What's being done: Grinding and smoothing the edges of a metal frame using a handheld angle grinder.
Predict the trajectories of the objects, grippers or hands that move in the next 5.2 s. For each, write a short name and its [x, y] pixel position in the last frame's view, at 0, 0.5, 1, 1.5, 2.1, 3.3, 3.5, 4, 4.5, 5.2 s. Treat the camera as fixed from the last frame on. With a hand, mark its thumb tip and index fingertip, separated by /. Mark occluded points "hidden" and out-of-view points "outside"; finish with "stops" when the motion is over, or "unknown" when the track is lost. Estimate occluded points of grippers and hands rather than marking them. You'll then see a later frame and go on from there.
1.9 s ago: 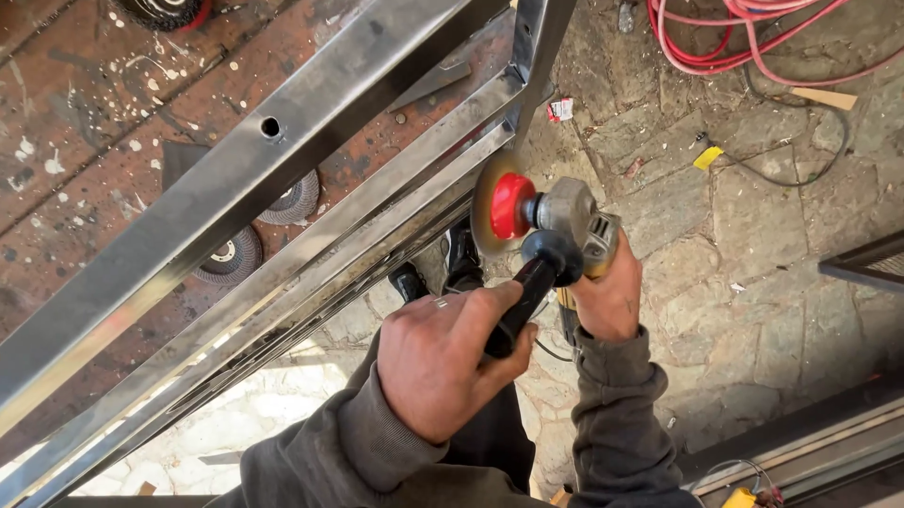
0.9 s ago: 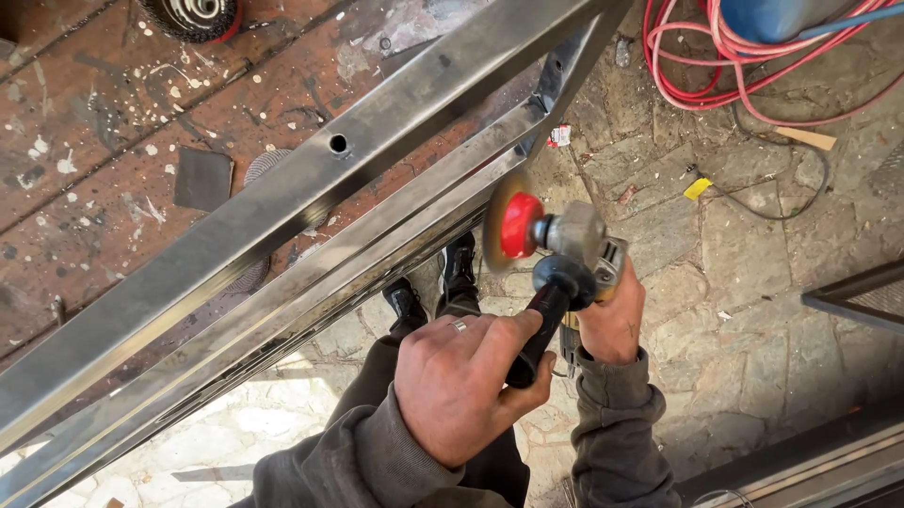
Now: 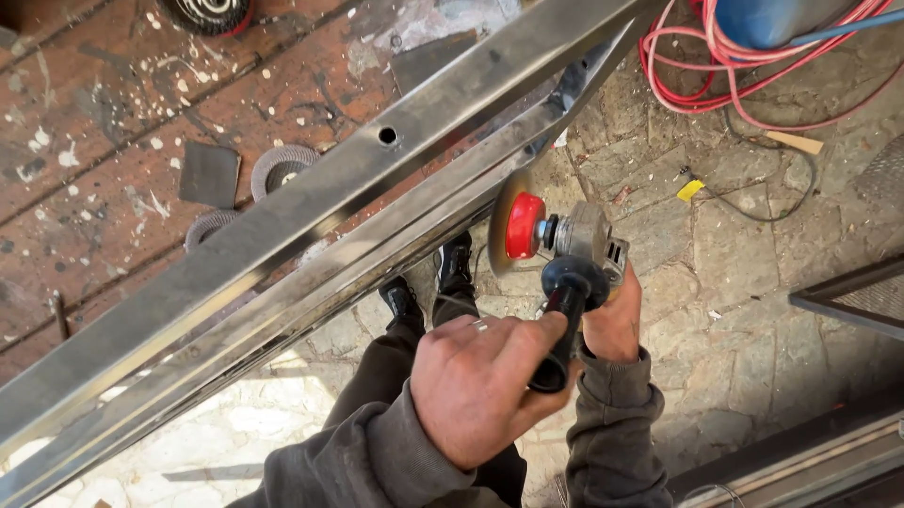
angle grinder with red wire cup brush: [581, 241] [572, 244] [561, 252] [540, 263] [545, 267] [430, 337] [387, 367] [300, 392] [314, 407] [231, 464]
left hand: [573, 382]/[552, 322] [566, 384]/[553, 315] [540, 374]/[515, 328] [521, 381]/[495, 338] [518, 393]/[492, 352] [401, 493]/[362, 477] outside/[328, 507] outside outside outside
right hand: [562, 279]/[575, 248] [564, 278]/[572, 252] [547, 290]/[565, 259] [529, 299]/[550, 268] [534, 299]/[553, 271] [449, 357]/[471, 314] [416, 386]/[433, 338] [341, 394]/[353, 350] [376, 397]/[388, 344] [266, 479]/[252, 432]

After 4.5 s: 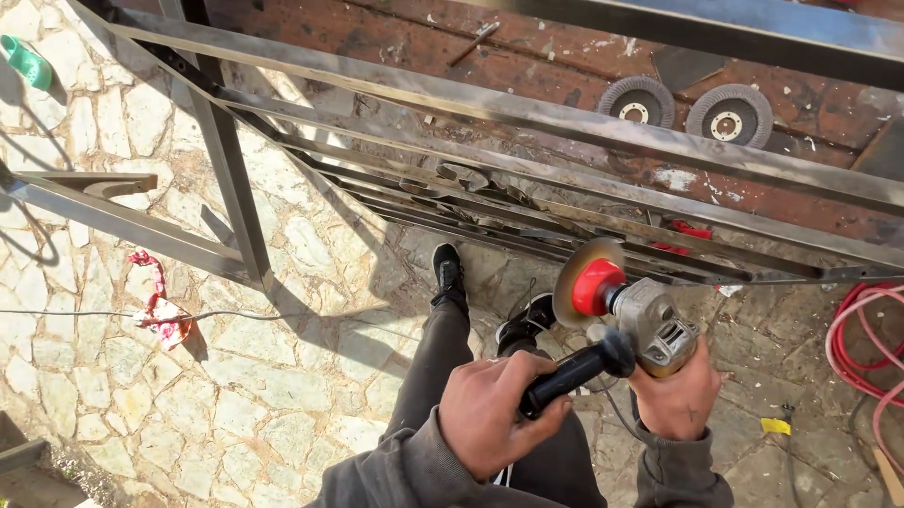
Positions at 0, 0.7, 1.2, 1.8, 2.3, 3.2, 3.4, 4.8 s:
angle grinder with red wire cup brush: [644, 316] [479, 259] [542, 282] [533, 287] [597, 283] [607, 274] [583, 262] [579, 273]
left hand: [566, 410]/[547, 372] [414, 332]/[413, 310] [451, 330]/[454, 305] [455, 327]/[458, 303] [519, 342]/[509, 323] [522, 349]/[534, 324] [495, 331]/[512, 309] [485, 303]/[510, 295]
right hand: [618, 348]/[667, 328] [465, 296]/[522, 260] [515, 310]/[582, 294] [499, 316]/[565, 298] [568, 314]/[642, 294] [584, 327]/[677, 293] [563, 311]/[657, 261] [557, 287]/[634, 262]

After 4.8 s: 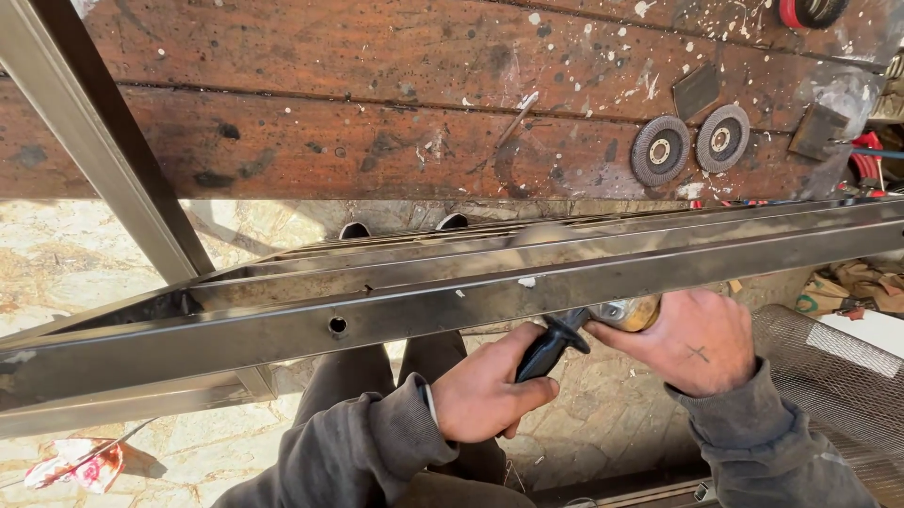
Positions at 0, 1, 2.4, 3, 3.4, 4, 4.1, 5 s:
angle grinder with red wire cup brush: [605, 312] [551, 315] [497, 333] [449, 342] [440, 348] [456, 352] [447, 368] [385, 351]
left hand: [556, 388]/[552, 355] [504, 414]/[502, 364] [440, 442]/[441, 410] [388, 458]/[395, 408] [387, 464]/[397, 412] [410, 472]/[424, 418] [404, 491]/[408, 436] [354, 482]/[358, 433]
right hand: [587, 329]/[628, 273] [539, 348]/[605, 304] [481, 373]/[543, 311] [445, 381]/[507, 315] [427, 390]/[487, 322] [442, 394]/[508, 315] [456, 410]/[519, 337] [400, 399]/[445, 311]

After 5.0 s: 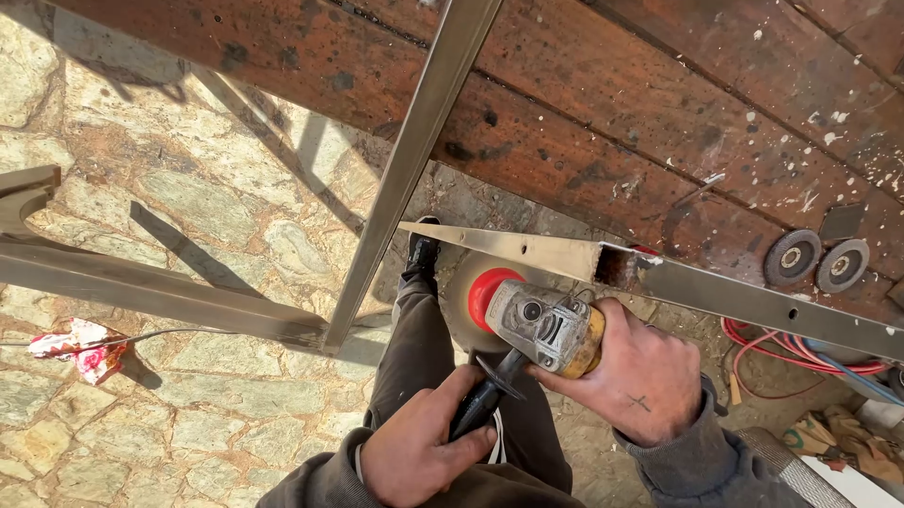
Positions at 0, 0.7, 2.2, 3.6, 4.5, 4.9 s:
angle grinder with red wire cup brush: [537, 323] [561, 355] [485, 285] [492, 291] [478, 285] [521, 305]
left hand: [491, 435]/[487, 392] [508, 449]/[498, 414] [468, 389]/[457, 333] [482, 391]/[470, 330] [473, 387]/[456, 328] [513, 397]/[497, 341]
right hand: [531, 373]/[597, 305] [545, 405]/[606, 354] [456, 303]/[485, 269] [461, 307]/[483, 276] [448, 305]/[473, 271] [503, 320]/[513, 292]

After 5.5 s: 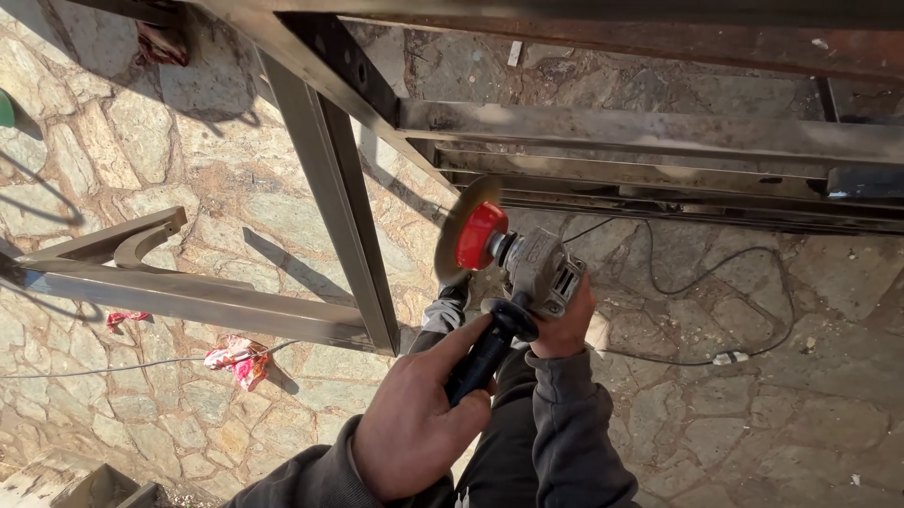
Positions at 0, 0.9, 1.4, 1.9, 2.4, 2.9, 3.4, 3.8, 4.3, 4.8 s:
angle grinder with red wire cup brush: [537, 267] [545, 268] [570, 265] [583, 276] [588, 265] [513, 274] [519, 273] [509, 261] [570, 332] [528, 253]
left hand: [474, 401]/[480, 318] [518, 422]/[488, 345] [553, 428]/[515, 376] [554, 404]/[532, 348] [569, 432]/[533, 356] [431, 334]/[409, 306] [486, 321]/[470, 289] [521, 346]/[514, 301] [531, 442]/[522, 375] [479, 286]/[472, 265]
right hand: [549, 274]/[544, 251] [518, 292]/[543, 262] [562, 288]/[545, 274] [574, 302]/[573, 281] [587, 295]/[553, 282] [456, 291]/[510, 274] [463, 285]/[495, 272] [513, 313]/[507, 292] [548, 312]/[563, 286] [472, 270]/[514, 260]

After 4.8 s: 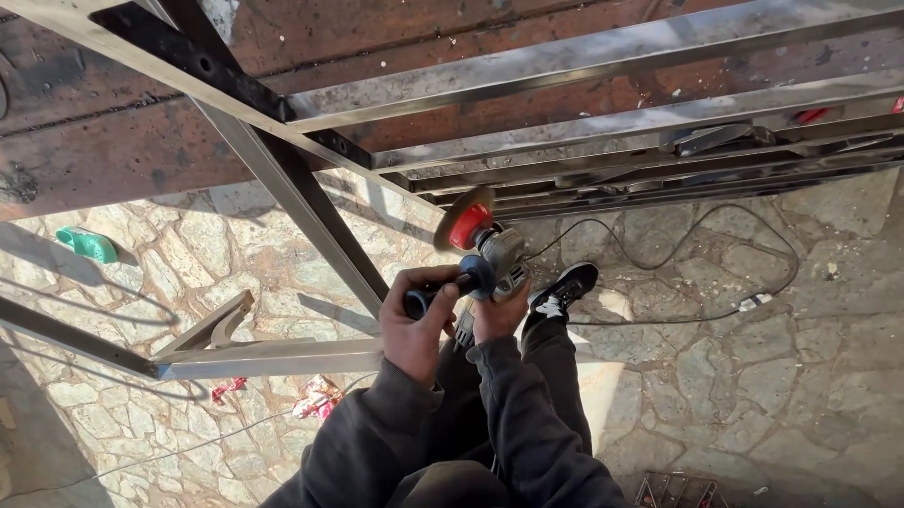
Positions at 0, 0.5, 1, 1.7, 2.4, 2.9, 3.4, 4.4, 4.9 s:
angle grinder with red wire cup brush: [500, 257] [501, 255] [532, 257] [501, 257] [521, 261] [528, 259] [522, 264] [520, 255] [509, 253]
left hand: [453, 287]/[448, 275] [472, 292]/[461, 284] [511, 293]/[499, 281] [470, 280]/[459, 273] [500, 292]/[489, 282] [511, 297]/[499, 286] [509, 311]/[497, 297] [495, 286]/[484, 274] [500, 286]/[490, 272]
right hand: [472, 278]/[506, 263] [474, 279]/[504, 263] [491, 285]/[522, 266] [475, 280]/[500, 267] [490, 282]/[518, 266] [506, 288]/[523, 262] [532, 288]/[506, 270] [492, 275]/[517, 262] [486, 276]/[503, 261]

